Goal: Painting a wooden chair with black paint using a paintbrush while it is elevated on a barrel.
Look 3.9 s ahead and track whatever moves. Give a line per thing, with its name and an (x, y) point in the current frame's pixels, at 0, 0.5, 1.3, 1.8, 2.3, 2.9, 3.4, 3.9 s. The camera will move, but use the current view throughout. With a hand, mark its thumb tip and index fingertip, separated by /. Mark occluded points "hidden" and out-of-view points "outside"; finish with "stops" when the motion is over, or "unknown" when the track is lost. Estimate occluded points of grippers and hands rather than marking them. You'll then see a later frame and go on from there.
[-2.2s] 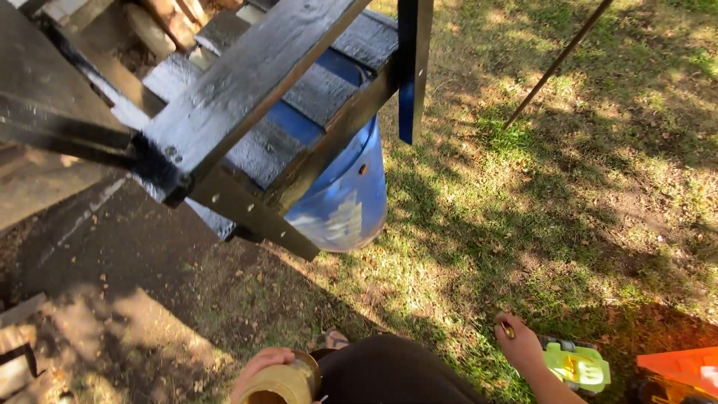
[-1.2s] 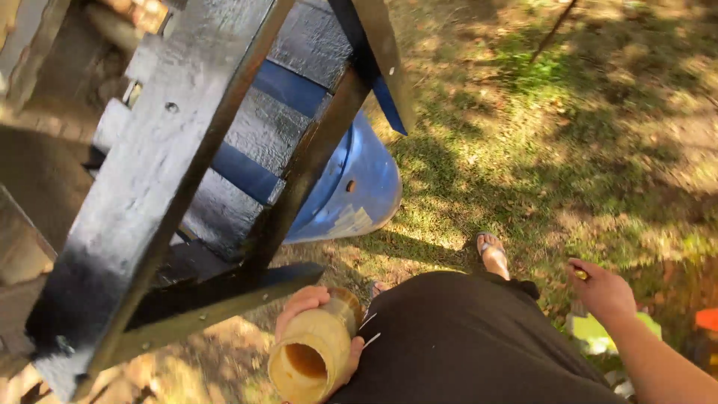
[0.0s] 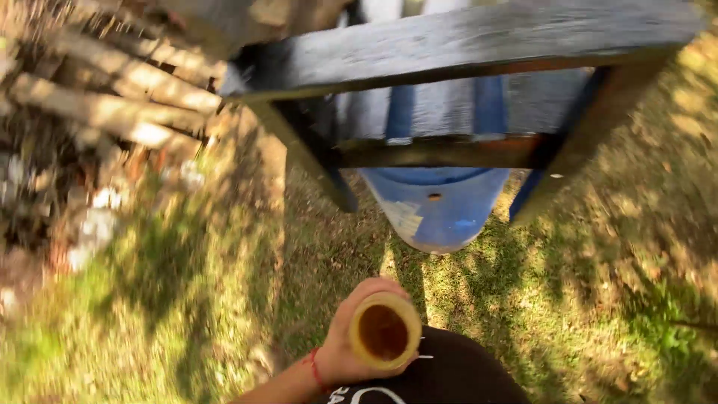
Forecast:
yellowish jar of varnish: (385, 330) (264, 282) (174, 214) (171, 215) (183, 211) (190, 206) (187, 202) (181, 203)
red-handled paintbrush: (582, 401) (555, 388) (385, 315) (300, 250) (271, 244) (271, 238) (254, 231) (257, 235)
left hand: (415, 355)/(402, 295) (276, 307)/(273, 255) (194, 229)/(188, 193) (177, 231)/(190, 198) (190, 227)/(203, 195) (193, 221)/(214, 191) (190, 221)/(203, 187) (192, 220)/(201, 188)

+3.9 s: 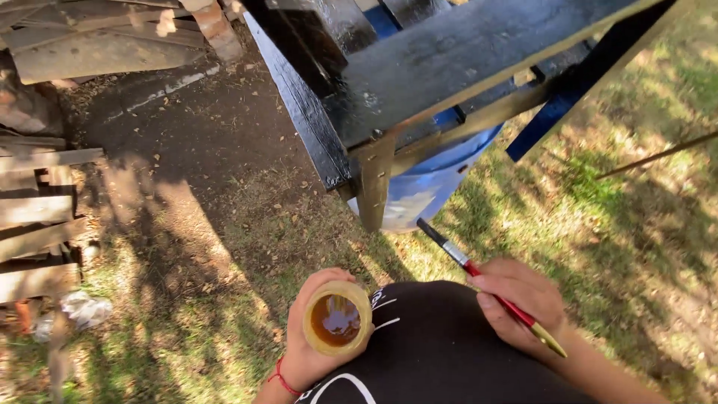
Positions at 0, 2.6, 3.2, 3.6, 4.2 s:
yellowish jar of varnish: (338, 318) (717, 146) (701, 163) (644, 172) (487, 220)
red-handled paintbrush: (488, 285) (614, 201) (649, 178) (653, 181) (606, 241)
left hand: (372, 328)/(347, 281) outside/(686, 116) outside/(669, 133) (679, 170)/(622, 142) (521, 225)/(489, 186)
right hand: (482, 295)/(475, 279) (629, 188)/(625, 183) (649, 182)/(640, 181) (651, 187)/(644, 184) (603, 244)/(597, 240)

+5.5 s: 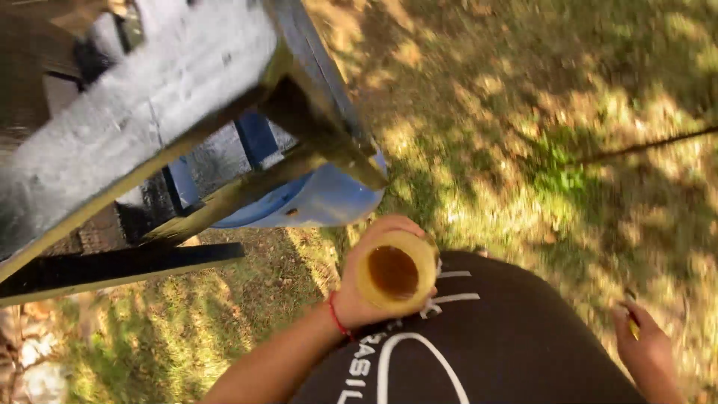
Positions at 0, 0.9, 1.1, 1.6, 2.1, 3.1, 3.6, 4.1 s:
yellowish jar of varnish: (396, 269) outside outside outside outside outside outside outside
red-handled paintbrush: (632, 320) (647, 46) (662, 7) outside outside outside outside outside
left hand: (435, 297)/(415, 236) outside outside outside outside outside outside outside
right hand: (616, 313)/(621, 302) (631, 48)/(630, 45) (644, 7)/(642, 11) outside outside outside outside outside

